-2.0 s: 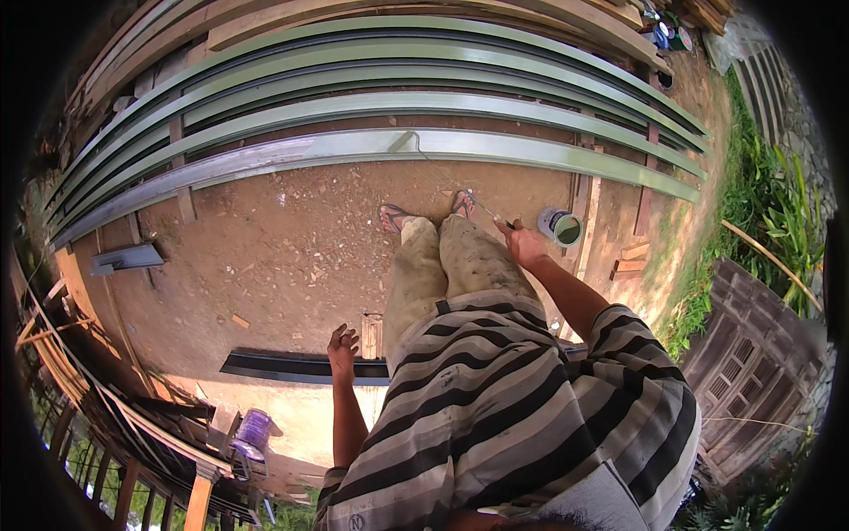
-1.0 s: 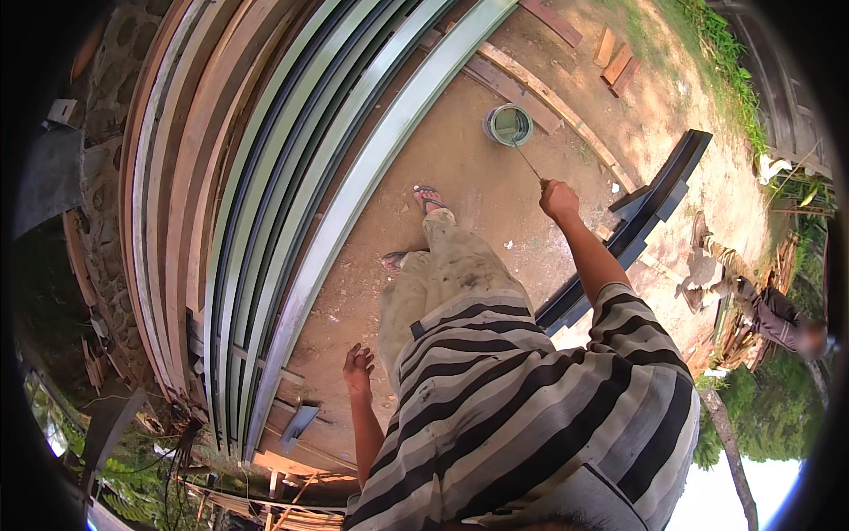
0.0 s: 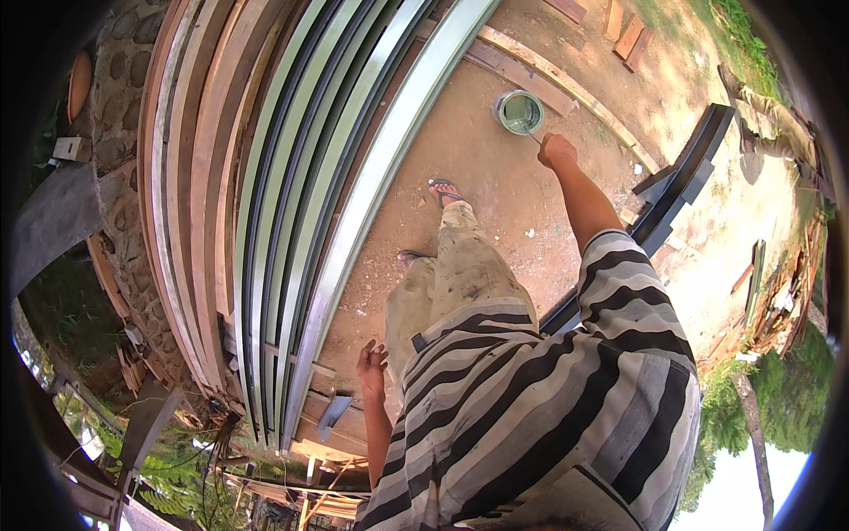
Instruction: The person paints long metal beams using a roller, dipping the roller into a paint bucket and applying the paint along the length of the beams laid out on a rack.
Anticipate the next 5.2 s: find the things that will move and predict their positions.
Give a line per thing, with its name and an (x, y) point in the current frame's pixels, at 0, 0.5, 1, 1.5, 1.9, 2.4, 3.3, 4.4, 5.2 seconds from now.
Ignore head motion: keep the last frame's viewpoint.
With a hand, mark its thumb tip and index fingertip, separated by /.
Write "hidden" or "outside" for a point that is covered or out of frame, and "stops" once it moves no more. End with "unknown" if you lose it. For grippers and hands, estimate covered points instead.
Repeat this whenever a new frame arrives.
long-handled paint roller: (533, 135) (537, 138) (520, 127) (541, 143) (544, 145) (540, 148) (551, 162) (378, 276) (368, 300)
left hand: (378, 349)/(375, 341) (380, 362)/(377, 352) (385, 364)/(381, 355) (388, 361)/(384, 353) (385, 351)/(382, 342) (388, 355)/(385, 346) (393, 343)/(389, 333) (424, 342)/(419, 332) (446, 375)/(448, 367)
right hand: (548, 145)/(549, 144) (552, 144)/(550, 152) (520, 124)/(517, 125) (556, 152)/(552, 156) (560, 167)/(560, 162) (558, 170)/(560, 165) (580, 197)/(583, 188) (420, 280)/(411, 264) (393, 301)/(394, 289)

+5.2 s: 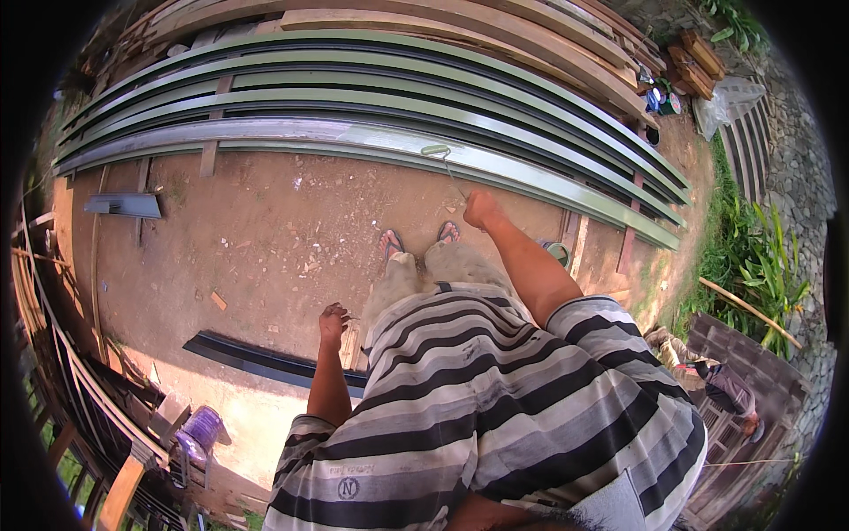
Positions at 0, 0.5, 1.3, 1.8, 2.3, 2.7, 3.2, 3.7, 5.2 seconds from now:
long-handled paint roller: (454, 182) (479, 187) (487, 177) (486, 181) (490, 186) (574, 259) (574, 281) (575, 273) (606, 289)
left hand: (340, 305)/(341, 303) (334, 298)/(335, 294) (352, 262)/(351, 257) (347, 297)/(347, 296) (346, 267)/(347, 265) (351, 266)/(351, 263) (462, 253)/(450, 245) (476, 287)/(463, 280) (494, 262)/(485, 256)
right hand: (472, 208)/(474, 205) (503, 215)/(504, 214) (511, 208)/(511, 205) (512, 210)/(511, 206) (512, 219)/(512, 212) (573, 292)/(576, 285) (572, 295)/(569, 297) (577, 282)/(572, 285) (607, 318)/(605, 313)

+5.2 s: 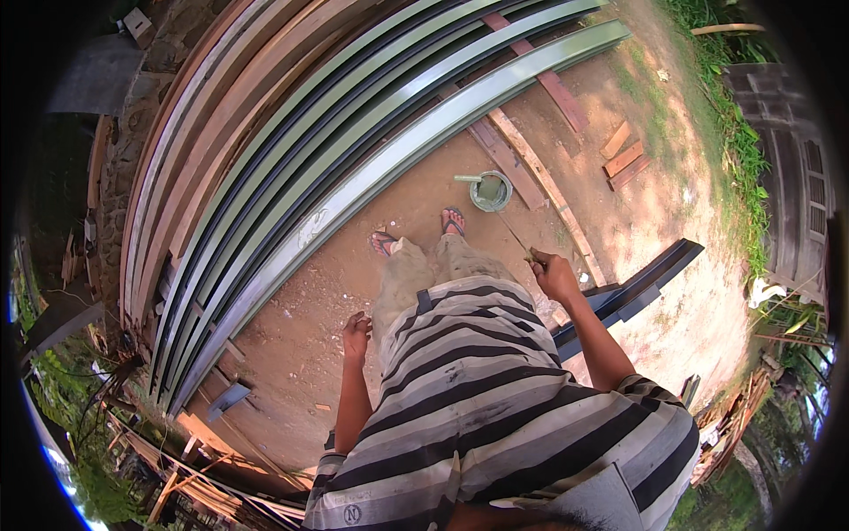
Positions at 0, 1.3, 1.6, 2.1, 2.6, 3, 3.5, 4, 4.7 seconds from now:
long-handled paint roller: (508, 227) (319, 258) (329, 250) (336, 242) (347, 222) (377, 198) (383, 210) (327, 258) (334, 247)
left hand: (365, 320)/(364, 312) (344, 375)/(346, 369) (342, 372)/(344, 365) (346, 362)/(349, 356) (367, 335)/(368, 329) (363, 325)/(362, 321) (419, 315)/(401, 317) (408, 330)/(401, 333) (417, 331)/(412, 338)
right hand: (533, 262)/(532, 252) (351, 267)/(356, 259) (357, 262)/(358, 249) (364, 254)/(373, 241) (383, 223)/(390, 220) (429, 200)/(414, 194) (450, 217)/(425, 209) (377, 261)/(356, 257) (391, 256)/(369, 249)

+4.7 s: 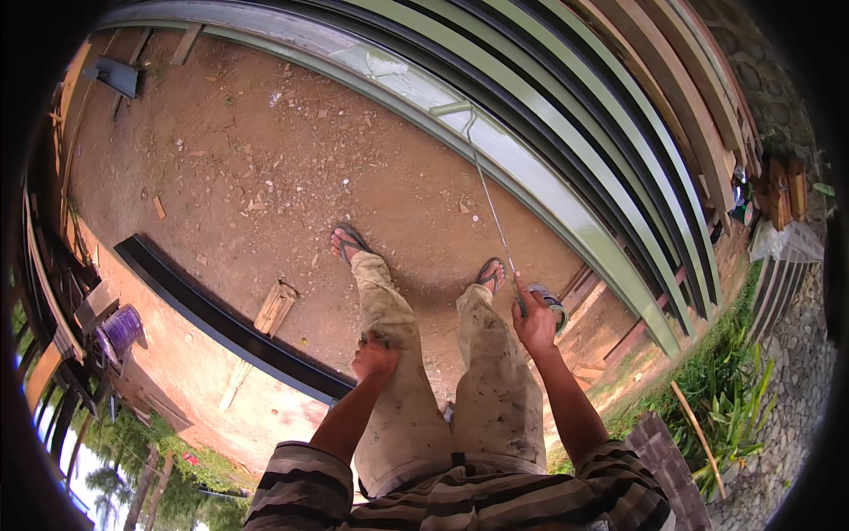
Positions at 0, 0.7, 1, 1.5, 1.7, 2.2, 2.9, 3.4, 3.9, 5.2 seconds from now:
long-handled paint roller: (487, 196) (388, 129) (355, 112) (315, 96) (313, 93) (235, 59) (200, 50) (240, 63) (327, 111) (362, 117)
left hand: (395, 344)/(373, 334) (331, 311)/(318, 308) (301, 294)/(291, 291) (214, 219)/(213, 211) (207, 213)/(207, 200) (195, 202)/(198, 193) (179, 189)/(183, 183) (179, 185)/(183, 177) (201, 209)/(202, 195) (245, 240)/(244, 226)
right hand: (517, 305)/(519, 273) (424, 237)/(420, 199) (388, 211)/(381, 174) (333, 195)/(330, 157) (329, 187)/(325, 151) (244, 133)/(239, 101) (202, 109)/(201, 81) (239, 142)/(240, 109) (340, 209)/(338, 176) (395, 213)/(391, 182)

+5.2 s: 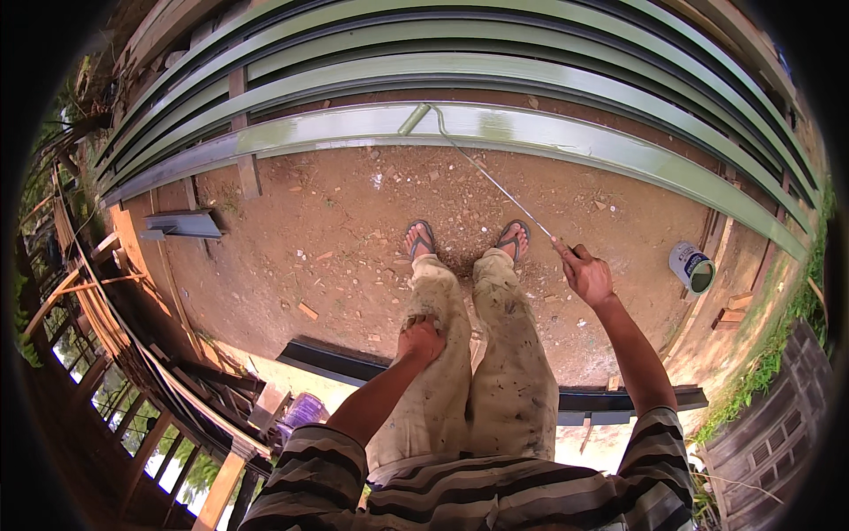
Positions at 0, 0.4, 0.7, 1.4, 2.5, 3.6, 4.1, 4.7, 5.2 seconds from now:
long-handled paint roller: (496, 185) (368, 174) (329, 183) (318, 161) (664, 239) (537, 227) (393, 199) (289, 185) (429, 200)
left hand: (439, 331)/(430, 318) (427, 336)/(419, 324) (424, 335)/(418, 321) (422, 339)/(416, 325) (461, 349)/(449, 338) (452, 345)/(442, 333) (438, 349)/(430, 338) (411, 336)/(406, 327) (422, 337)/(415, 327)
right hand: (568, 262)/(556, 238) (441, 235)/(422, 211) (377, 233)/(379, 222) (383, 214)/(383, 195) (655, 316)/(664, 305) (556, 320)/(563, 309) (455, 273)/(458, 257) (348, 226)/(349, 210) (498, 278)/(500, 258)

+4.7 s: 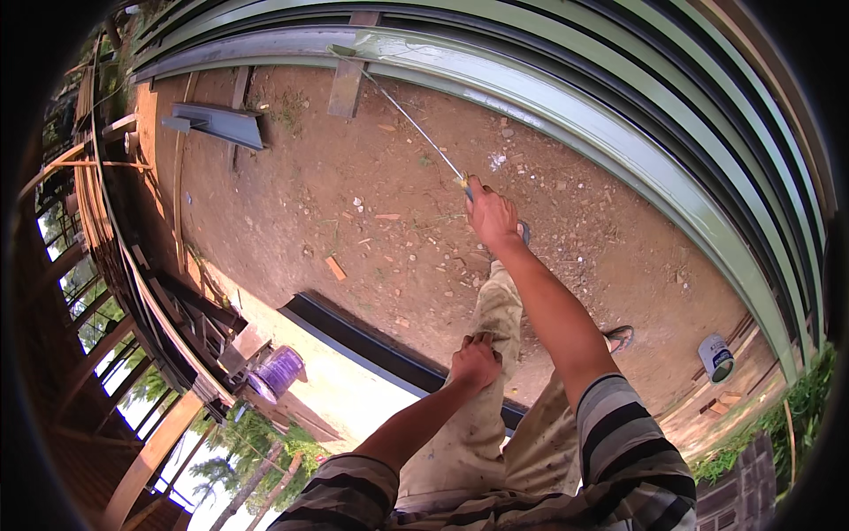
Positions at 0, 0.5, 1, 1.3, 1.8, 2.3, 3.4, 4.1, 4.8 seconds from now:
long-handled paint roller: (413, 123) (563, 214) (693, 331) (726, 374) (672, 309) (715, 337) (731, 327) (778, 329) (673, 138)
left hand: (494, 355)/(488, 342) (506, 359)/(498, 344) (536, 367)/(528, 350) (557, 368)/(547, 352) (604, 370)/(598, 348) (605, 315)/(593, 300) (586, 375)/(582, 374) (592, 407)/(586, 401) (559, 423)/(559, 420)
right hand: (472, 206)/(478, 187) (597, 320)/(606, 301) (672, 403)/(679, 398) (691, 415)/(691, 417) (645, 401)/(647, 400) (719, 419)/(721, 416) (739, 393)/(743, 385) (788, 379)/(789, 376) (757, 200)/(759, 207)

